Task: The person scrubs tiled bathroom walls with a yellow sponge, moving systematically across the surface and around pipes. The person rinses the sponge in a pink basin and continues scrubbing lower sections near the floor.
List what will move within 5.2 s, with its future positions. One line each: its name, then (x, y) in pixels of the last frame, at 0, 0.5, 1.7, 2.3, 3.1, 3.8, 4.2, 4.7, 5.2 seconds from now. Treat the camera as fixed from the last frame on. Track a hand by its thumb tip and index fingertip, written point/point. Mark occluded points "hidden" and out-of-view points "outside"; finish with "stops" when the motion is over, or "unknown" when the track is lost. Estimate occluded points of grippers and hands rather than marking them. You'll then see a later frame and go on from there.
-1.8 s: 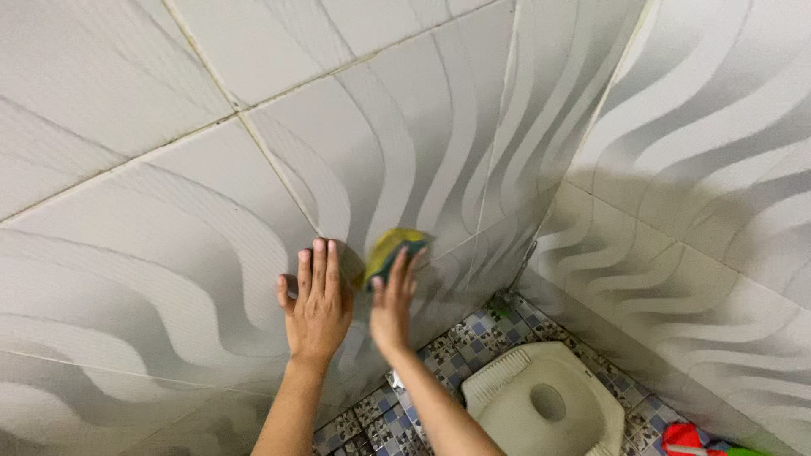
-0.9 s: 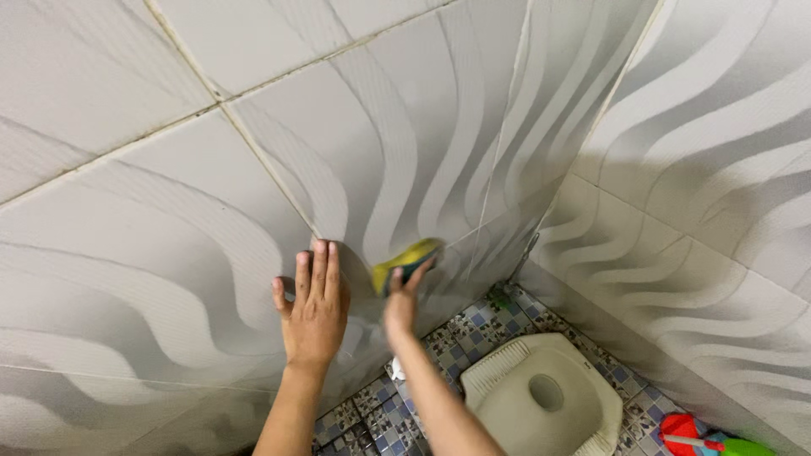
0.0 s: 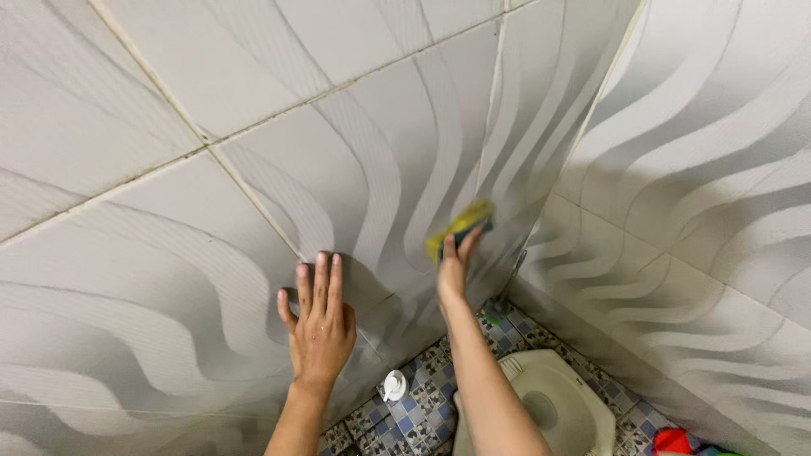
yellow and green sponge: (459, 231) (420, 160) (279, 107) outside (72, 254) (209, 240) (31, 173) (107, 320) (203, 105)
left hand: (336, 302)/(332, 259) (333, 299)/(332, 251) outside outside outside (30, 360)/outside outside outside (52, 368)/outside
right hand: (452, 233)/(484, 221) (399, 194)/(436, 155) (262, 169)/(264, 94) (13, 262)/outside (121, 295)/(3, 279) (222, 289)/(176, 263) (132, 225)/outside (153, 326)/(27, 358) (224, 184)/(151, 113)

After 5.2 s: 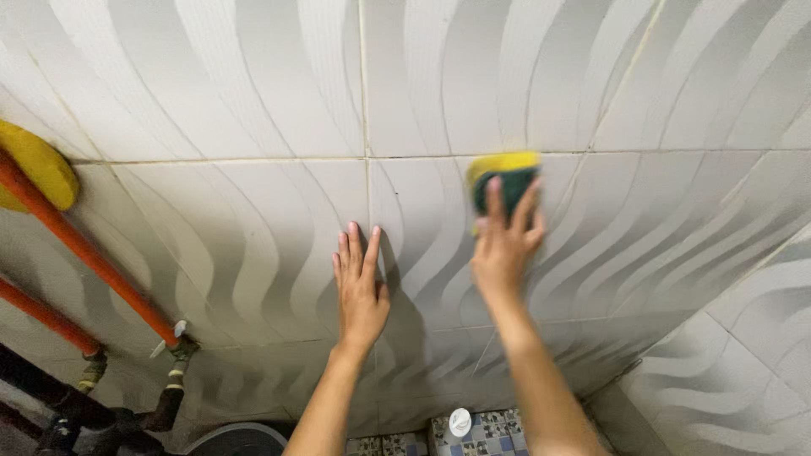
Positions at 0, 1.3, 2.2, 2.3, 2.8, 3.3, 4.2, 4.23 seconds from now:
yellow and green sponge: (504, 185) (511, 253) (426, 180) (411, 197) (486, 263) (413, 260) (401, 283) (402, 284)
left hand: (373, 284)/(376, 230) (384, 293)/(383, 239) (366, 300)/(360, 247) (360, 304)/(352, 251) (365, 326)/(364, 274) (376, 309)/(377, 259) stops
right hand: (485, 220)/(493, 186) (491, 272)/(509, 252) (433, 221)/(415, 192) (419, 236)/(391, 210) (474, 286)/(481, 263) (411, 287)/(410, 262) (403, 314)/(388, 287) (404, 314)/(389, 288)

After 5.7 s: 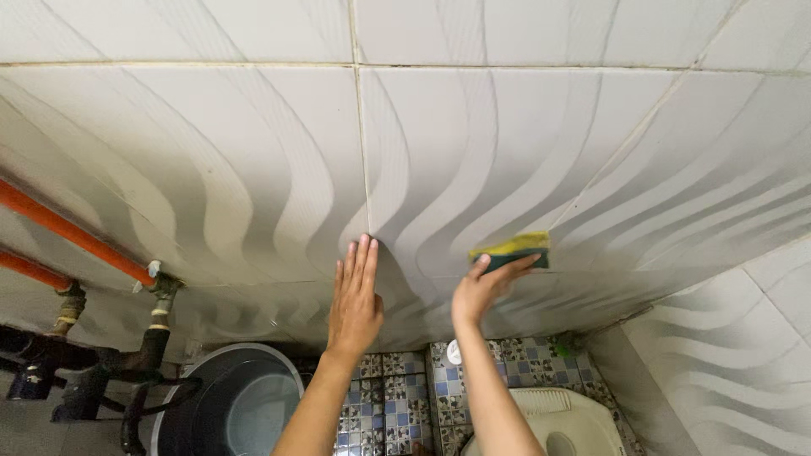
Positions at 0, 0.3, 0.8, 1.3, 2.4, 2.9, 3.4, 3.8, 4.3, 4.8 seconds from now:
yellow and green sponge: (512, 253) (436, 260) (484, 250) (403, 262) (432, 190) (383, 248) (497, 258) (406, 256) (494, 260) (447, 265)
left hand: (363, 296)/(372, 240) (363, 299)/(373, 242) (359, 300)/(371, 241) (364, 291)/(358, 241) (346, 285)/(342, 224) (352, 291)/(343, 231) (353, 297)/(352, 234) (355, 309)/(355, 245) (360, 308)/(351, 242) (380, 302)/(352, 241)
right hand: (487, 253)/(540, 255) (417, 252)/(467, 261) (491, 245)/(516, 245) (382, 257)/(425, 254) (427, 218)/(424, 186) (381, 272)/(368, 247) (482, 265)/(506, 244) (391, 267)/(410, 254) (475, 269)/(506, 248) (453, 264)/(472, 268)

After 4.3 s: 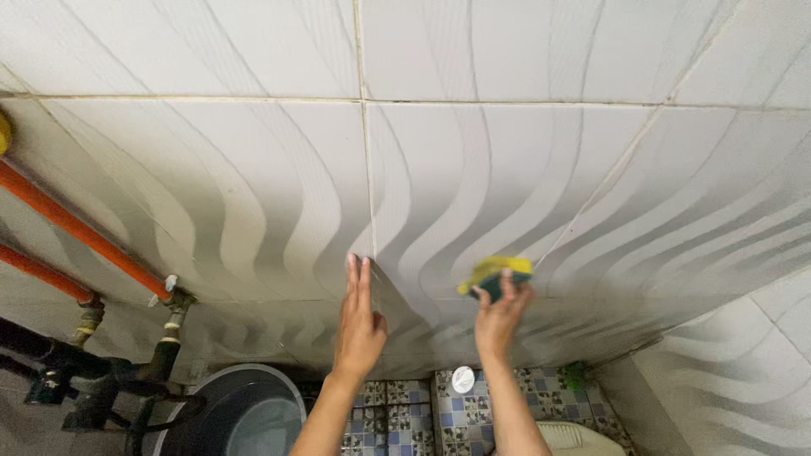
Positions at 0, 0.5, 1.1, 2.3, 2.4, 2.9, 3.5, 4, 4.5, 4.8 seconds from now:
yellow and green sponge: (497, 277) (452, 282) (472, 306) (436, 310) (433, 313) (439, 304) (449, 307) (488, 299) (479, 294) (467, 287)
left hand: (367, 320)/(361, 258) (387, 315)/(362, 257) (396, 313)/(369, 253) (404, 320)/(380, 256) (402, 316)/(377, 253) (406, 314)/(373, 255) (405, 316)/(379, 255) (393, 314)/(374, 254) (370, 318)/(356, 260) (391, 324)/(383, 266)
right hand: (479, 286)/(507, 266) (457, 281)/(476, 286) (474, 302)/(500, 305) (433, 307)/(458, 292) (435, 312)/(459, 293) (436, 304)/(461, 287) (448, 305)/(473, 287) (483, 295)/(519, 284) (475, 282)/(503, 288) (469, 284)/(491, 285)

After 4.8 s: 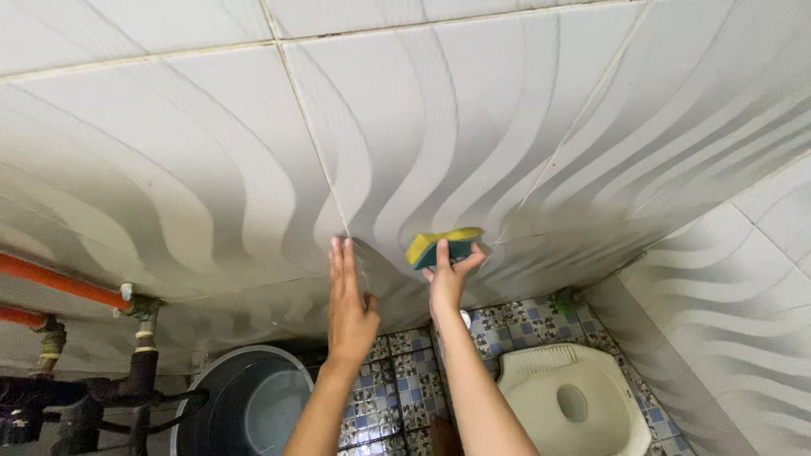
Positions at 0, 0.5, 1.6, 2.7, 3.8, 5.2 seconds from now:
yellow and green sponge: (444, 247) (444, 246) (402, 213) (524, 198) (403, 126) (161, 185)
left hand: (366, 299)/(345, 240) (357, 302)/(337, 241) (345, 279)/(320, 222) (400, 257)/(382, 198) (246, 268)/(188, 213) (56, 318)/outside
right hand: (446, 243)/(468, 240) (434, 240)/(472, 229) (408, 233)/(387, 215) (503, 206)/(566, 193) (370, 159)/(402, 112) (170, 222)/(120, 183)

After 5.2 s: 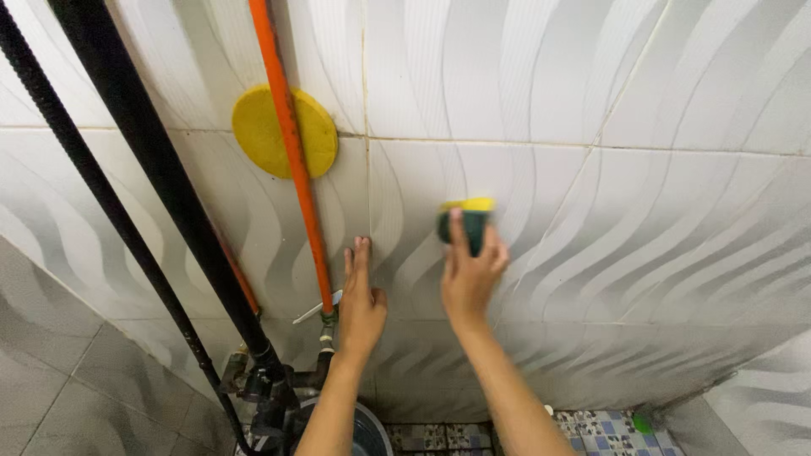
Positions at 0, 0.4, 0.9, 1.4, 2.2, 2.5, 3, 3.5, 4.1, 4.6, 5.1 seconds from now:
yellow and green sponge: (465, 224) (479, 225) (505, 217) (457, 154) (377, 201) (380, 266) (373, 191) (379, 254) (373, 262) (370, 176) (455, 218)
left hand: (371, 295)/(363, 236) (367, 298)/(364, 241) (369, 299)/(363, 243) (346, 287)/(346, 246) (330, 301)/(325, 262) (334, 307)/(332, 272) (339, 305)/(337, 269) (334, 302)/(333, 264) (333, 297)/(333, 262) (335, 308)/(335, 273) (326, 310)/(329, 275)
right hand: (450, 249)/(451, 219) (465, 252)/(460, 222) (482, 236)/(493, 205) (446, 193)/(453, 157) (389, 230)/(368, 205) (385, 284)/(361, 268) (384, 225)/(362, 198) (395, 269)/(366, 255) (385, 279)/(355, 267) (379, 215)/(362, 184) (445, 245)/(453, 222)

